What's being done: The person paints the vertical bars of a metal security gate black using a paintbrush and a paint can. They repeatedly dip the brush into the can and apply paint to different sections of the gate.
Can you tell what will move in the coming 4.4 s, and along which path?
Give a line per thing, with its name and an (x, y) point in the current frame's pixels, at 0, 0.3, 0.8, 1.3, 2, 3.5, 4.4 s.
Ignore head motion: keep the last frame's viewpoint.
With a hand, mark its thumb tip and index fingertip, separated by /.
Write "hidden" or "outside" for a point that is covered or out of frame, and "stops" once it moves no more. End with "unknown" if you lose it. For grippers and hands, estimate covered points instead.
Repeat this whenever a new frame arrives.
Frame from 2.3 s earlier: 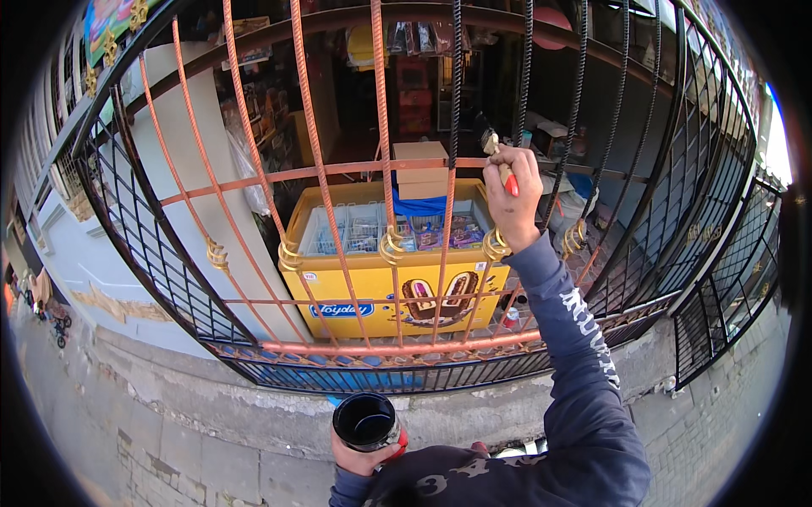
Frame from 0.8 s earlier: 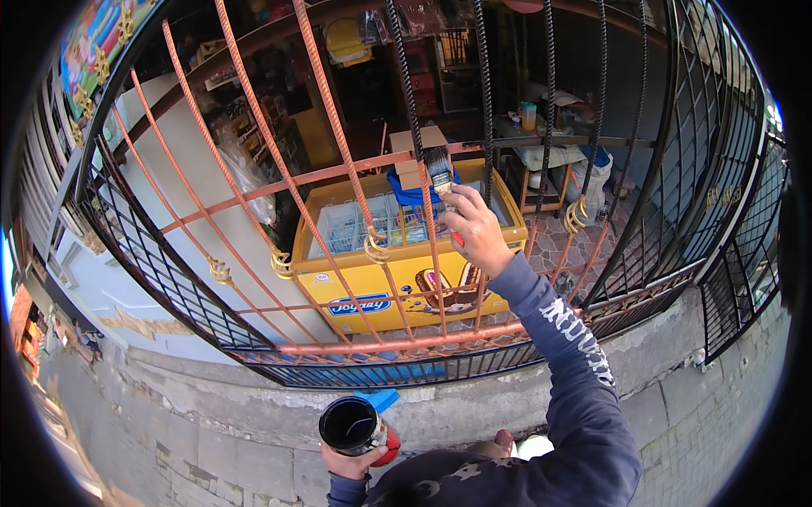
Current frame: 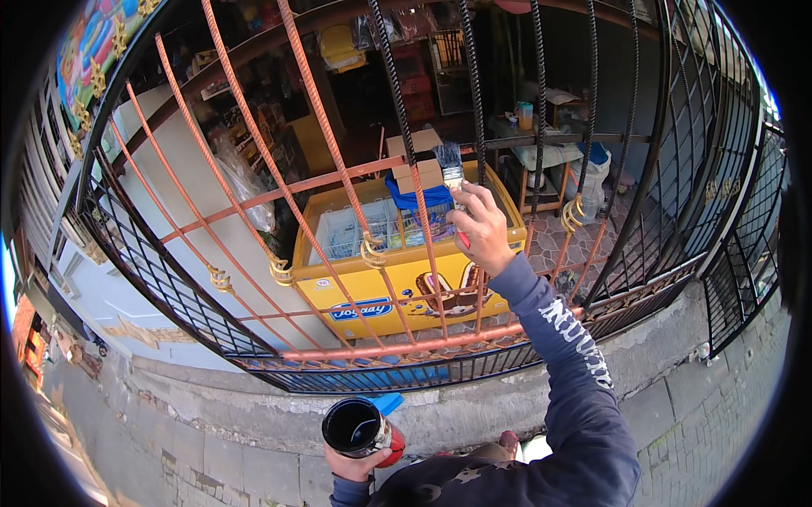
red-labelled can of black paint: (359, 431) (363, 429) (364, 427) (358, 431) (350, 435) (373, 429) (395, 398)
paintbrush with red-tipped wooden handle: (455, 193) (457, 192) (467, 190) (453, 191) (453, 182) (450, 193) (502, 348)
left hand: (391, 450)/(350, 414) (395, 448)/(353, 412) (396, 447)/(356, 409) (390, 451)/(348, 411) (381, 456)/(340, 416) (406, 447)/(360, 412) (423, 429)/(389, 377)
right hand: (456, 222)/(450, 218) (458, 224)/(453, 218) (466, 219)/(461, 215) (438, 209)/(441, 202) (432, 201)/(437, 189) (450, 230)/(447, 222) (508, 347)/(511, 343)

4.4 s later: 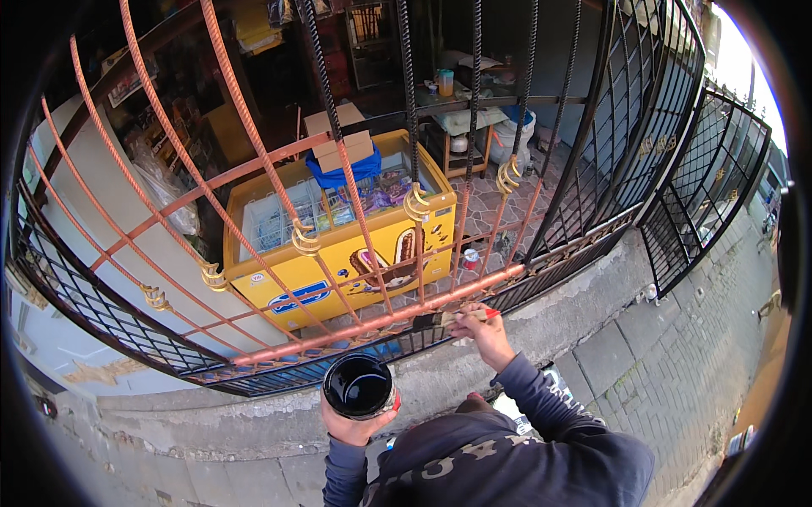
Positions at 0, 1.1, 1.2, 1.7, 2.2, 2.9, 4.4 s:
red-labelled can of black paint: (359, 389) (482, 337) (478, 338) (468, 325) (416, 343) (366, 384) (341, 369)
paintbrush with red-tipped wooden handle: (454, 317) (478, 302) (485, 302) (477, 297) (450, 301) (373, 370) (326, 342)
left hand: (397, 415)/(347, 369) (515, 370)/(444, 318) (509, 369)/(442, 318) (507, 362)/(409, 318) (468, 373)/(390, 329) (377, 387)/(306, 380) (369, 387)/(293, 377)
right hand: (460, 315)/(462, 311) (487, 298)/(474, 295) (492, 296)/(479, 298) (481, 290)/(469, 296) (450, 300)/(444, 298) (383, 379)/(369, 365) (332, 354)/(325, 335)

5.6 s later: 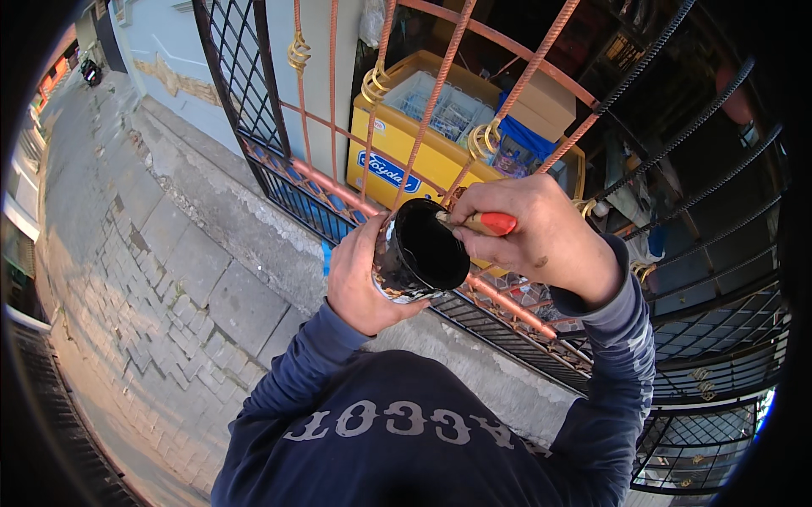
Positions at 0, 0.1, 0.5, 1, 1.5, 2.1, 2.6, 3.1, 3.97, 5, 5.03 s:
red-labelled can of black paint: (420, 250) (421, 249) (417, 249) (408, 251) (401, 259) (393, 258) (387, 261) (372, 262) (361, 258) (388, 290) (387, 292)
paintbrush with red-tipped wooden handle: (462, 222) (471, 219) (477, 228) (480, 217) (475, 234) (468, 238) (449, 251) (430, 250) (395, 220) (505, 310) (508, 307)
left hand: (422, 298)/(386, 214) (419, 297)/(385, 212) (419, 299)/(382, 210) (411, 298)/(372, 213) (405, 307)/(367, 223) (398, 305)/(354, 222) (391, 307)/(348, 224) (380, 309)/(331, 228) (370, 304)/(318, 222) (397, 341)/(375, 257) (397, 342)/(378, 259)
right hand: (468, 241)/(464, 222) (480, 236)/(472, 213) (493, 241)/(482, 224) (497, 235)/(485, 214) (502, 249)/(490, 244) (494, 255)/(487, 250) (493, 268)/(470, 264) (473, 264)/(461, 270) (397, 229)/(405, 210) (522, 325)/(514, 315) (526, 323)/(518, 313)

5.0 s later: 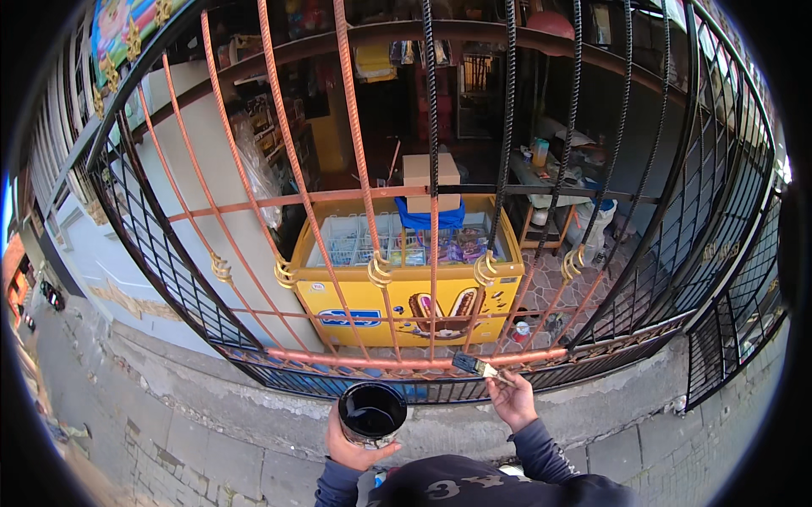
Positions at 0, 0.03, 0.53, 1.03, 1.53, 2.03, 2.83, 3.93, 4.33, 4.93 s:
red-labelled can of black paint: (372, 414) (371, 416) (366, 419) (357, 427) (359, 422) (360, 428) (362, 436) (362, 435) (364, 434) (359, 441)
paintbrush with red-tipped wooden handle: (487, 370) (487, 367) (473, 320) (450, 238) (459, 237) (457, 238) (466, 245) (448, 271) (460, 275) (448, 285)
left hand: (399, 445)/(349, 397) (400, 446)/(352, 397) (401, 453)/(352, 403) (391, 459)/(346, 414) (388, 452)/(350, 411) (393, 460)/(348, 417) (398, 464)/(362, 427) (400, 467)/(359, 423) (402, 466)/(364, 423) (400, 471)/(354, 429)
right hand: (508, 371)/(497, 369) (509, 368)/(499, 365) (480, 328)/(479, 321) (448, 246)/(450, 237) (458, 241)/(457, 233) (461, 246)/(458, 238) (461, 253)/(459, 245) (449, 279)/(449, 272) (453, 283)/(454, 276) (450, 294)/(450, 288)

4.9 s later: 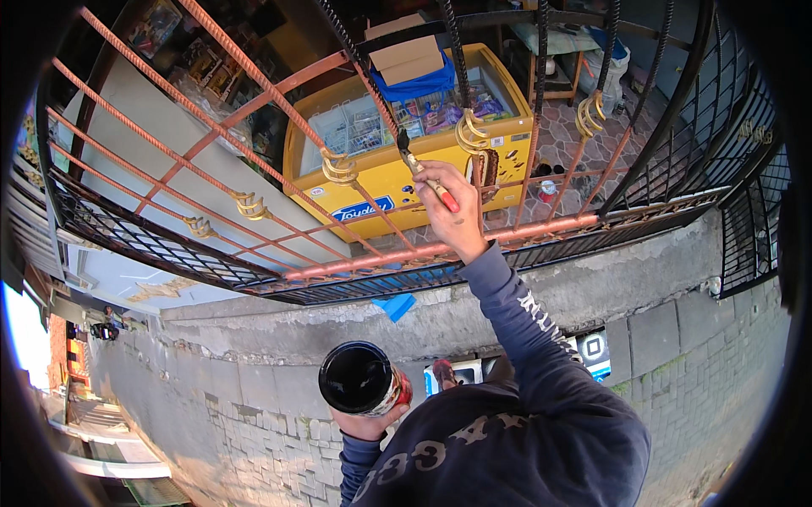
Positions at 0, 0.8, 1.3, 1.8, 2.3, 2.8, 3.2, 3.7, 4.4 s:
paintbrush with red-tipped wooden handle: (422, 172) (427, 182) (435, 182) (439, 172) (399, 107) (404, 102) (403, 106) (389, 99) (395, 121)
left hand: (409, 408)/(355, 366) (411, 413)/(350, 370) (411, 416)/(354, 372) (413, 419)/(353, 374) (407, 411)/(355, 372) (410, 402)/(338, 358) stops
right hand: (429, 183)/(426, 175) (428, 198)/(426, 191) (437, 197)/(435, 190) (435, 187)/(434, 181) (398, 124)/(393, 113) (404, 112)/(397, 104) (402, 122)/(397, 112) (390, 120)/(386, 109) (398, 142)/(392, 133)

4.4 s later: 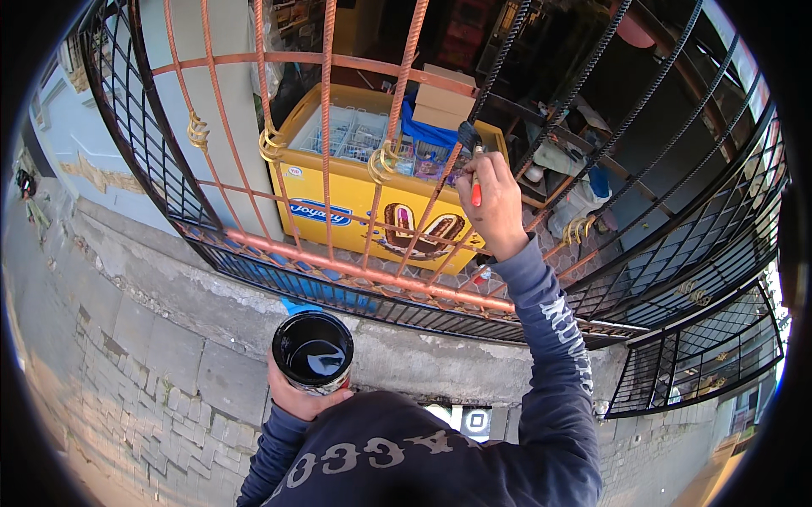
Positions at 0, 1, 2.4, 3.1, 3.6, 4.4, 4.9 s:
red-labelled can of black paint: (313, 352) (304, 358) (303, 353) (298, 350) (293, 349) (289, 354) (283, 354)
paintbrush with red-tipped wooden handle: (476, 161) (466, 160) (437, 183) (433, 196) (464, 189) (453, 187) (467, 196)
left hand: (349, 393)/(293, 334) (344, 399)/(288, 341) (344, 395)/(289, 335) (337, 389)/(293, 335) (333, 387)/(289, 336) (332, 391)/(284, 338) (325, 392)/(272, 340)
right hand: (465, 176)/(470, 168) (452, 179)/(458, 171) (427, 201)/(428, 191) (422, 208)/(425, 203) (451, 203)/(455, 196) (447, 196)/(450, 189) (449, 205)/(454, 197)

